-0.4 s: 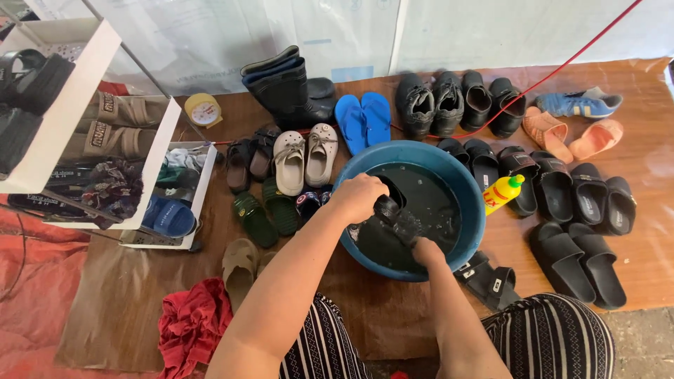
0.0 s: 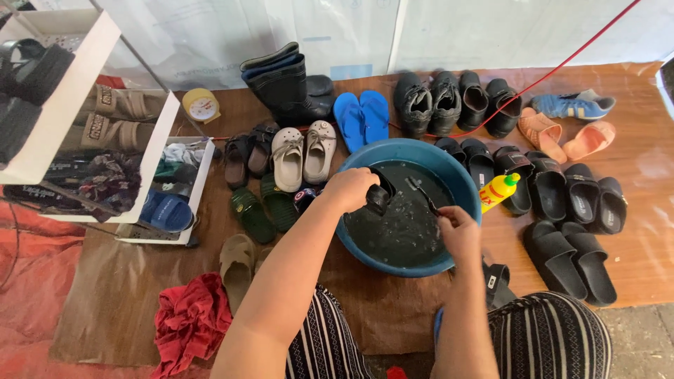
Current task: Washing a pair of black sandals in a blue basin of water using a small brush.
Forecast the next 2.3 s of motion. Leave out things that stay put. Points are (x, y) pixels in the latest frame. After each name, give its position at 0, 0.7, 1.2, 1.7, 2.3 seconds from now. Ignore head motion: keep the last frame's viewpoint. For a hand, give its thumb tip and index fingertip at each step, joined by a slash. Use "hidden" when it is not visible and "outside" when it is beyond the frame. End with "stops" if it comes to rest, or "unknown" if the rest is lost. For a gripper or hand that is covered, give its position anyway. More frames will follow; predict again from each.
small black brush: (424, 197) (403, 202) stops
right hand: (443, 222)/(439, 214) (432, 216)/(426, 212) (427, 215)/(421, 208) (412, 221)/(411, 214) (410, 224)/(410, 216)

